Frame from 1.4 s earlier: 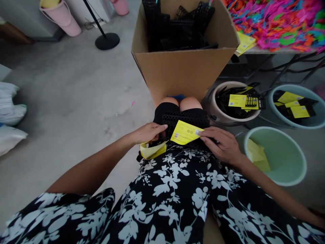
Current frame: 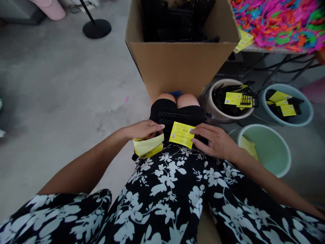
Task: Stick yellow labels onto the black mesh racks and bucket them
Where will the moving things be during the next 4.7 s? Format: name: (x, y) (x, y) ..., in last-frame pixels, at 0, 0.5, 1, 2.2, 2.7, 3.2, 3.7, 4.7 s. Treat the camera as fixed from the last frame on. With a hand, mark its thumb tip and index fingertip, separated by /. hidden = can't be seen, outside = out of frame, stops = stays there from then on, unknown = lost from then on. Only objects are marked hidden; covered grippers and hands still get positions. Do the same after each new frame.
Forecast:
black mesh rack: (180, 137) (181, 136) (179, 134) (180, 119) (259, 95) (293, 103) stops
yellow label: (182, 134) (182, 134) (179, 132) (178, 118) (258, 95) (295, 103) stops
yellow label: hidden hidden hidden hidden hidden (184, 86) (192, 72) (181, 80)
pale yellow label backing sheet: (148, 146) (149, 147) (148, 145) (151, 136) (160, 108) (168, 84) (177, 84) (187, 109)
left hand: (166, 127)/(161, 138) (166, 125)/(160, 136) (166, 123)/(159, 135) (167, 101)/(157, 115) unknown
right hand: (193, 141)/(188, 135) (192, 136)/(191, 137) (181, 141)/(180, 128) (184, 140)/(175, 121) (275, 90)/(283, 88) (188, 97)/(186, 84) (200, 74)/(196, 77) (176, 91)/(176, 87)

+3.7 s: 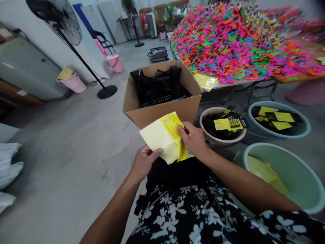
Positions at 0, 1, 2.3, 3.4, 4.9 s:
black mesh rack: hidden hidden (173, 178) (182, 178) (180, 185)
yellow label: (173, 127) (165, 137) (198, 161) (219, 149) (183, 183)
yellow label: hidden hidden (96, 223) hidden outside
pale yellow label backing sheet: (164, 138) (174, 160) (91, 203) (145, 218) outside
left hand: (161, 149)/(160, 143) (164, 149)/(169, 147) (116, 171)/(114, 181) (160, 193)/(158, 187) (174, 186)/(173, 191)
right hand: (179, 127)/(178, 128) (162, 147)/(162, 143) (213, 163)/(208, 161) (230, 149)/(230, 153) (189, 177)/(188, 176)

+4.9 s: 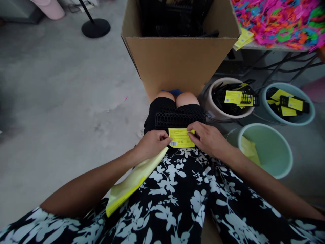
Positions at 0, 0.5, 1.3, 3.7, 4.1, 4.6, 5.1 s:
yellow label: (181, 138) (181, 134) (181, 130) hidden hidden hidden hidden
yellow label: (119, 201) (124, 191) (128, 179) (152, 143) (177, 117) (187, 84) (178, 86)
pale yellow label backing sheet: (136, 179) (137, 173) (138, 165) (151, 127) (165, 103) (168, 97) (164, 100)
left hand: (171, 139)/(169, 144) (171, 136)/(168, 140) (171, 132)/(168, 134) (151, 73)/(148, 84) (127, 41)/(137, 66) (156, 107)/(168, 100) (166, 114)/(173, 106)
right hand: (190, 134)/(188, 133) (189, 130)/(188, 130) (190, 126)/(188, 125) (247, 86)/(247, 72) (176, 106)/(170, 106) (189, 83)/(189, 74) (177, 100)/(183, 94)

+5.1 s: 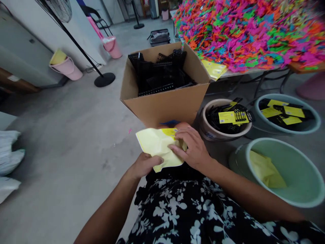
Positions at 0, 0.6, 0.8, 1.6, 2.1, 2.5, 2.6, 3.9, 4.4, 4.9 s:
black mesh rack: hidden hidden hidden (170, 177) (170, 177) (170, 177) (170, 177) (177, 175) (219, 129) (300, 105)
yellow label: (170, 132) (169, 137) (181, 132) (179, 169) (175, 178) (176, 176) (176, 175) (180, 170) (211, 131) (306, 107)
pale yellow label backing sheet: (160, 147) (162, 147) (162, 141) (122, 203) (136, 205) (141, 205) (142, 206) (140, 217) hidden hidden
left hand: (164, 160)/(170, 148) (164, 161)/(171, 150) (155, 154)/(157, 145) (146, 173)/(147, 168) (167, 175)/(159, 179) (171, 169)/(161, 177) (171, 168)/(161, 176) (172, 180)/(161, 169) unknown
right hand: (171, 146)/(175, 140) (178, 139)/(177, 141) (188, 126)/(189, 129) (197, 169)/(192, 168) (187, 177)/(184, 177) (187, 174)/(184, 174) (187, 173)/(184, 173) (195, 181)/(189, 159) (223, 150)/(229, 133) (269, 99)/(268, 101)

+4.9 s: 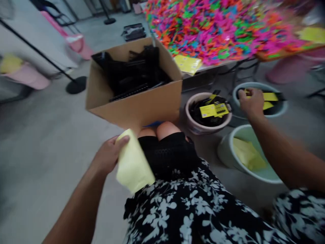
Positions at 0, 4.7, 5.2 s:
right hand: (237, 92)/(237, 94) (182, 68)/(184, 67) (184, 66)/(186, 64)

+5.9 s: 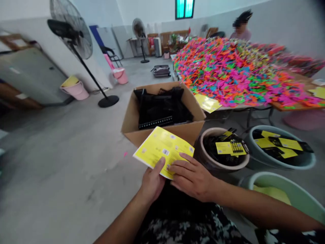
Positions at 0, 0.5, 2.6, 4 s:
sheet of yellow labels: (164, 152) (155, 181) (120, 183) hidden
yellow label: hidden hidden (147, 190) (196, 231)
left hand: (163, 158)/(169, 149) (153, 171)/(158, 167) (122, 197)/(123, 186) unknown
right hand: (175, 191)/(172, 189) (164, 197)/(162, 170) (155, 226)/(163, 192) (209, 234)/(199, 226)

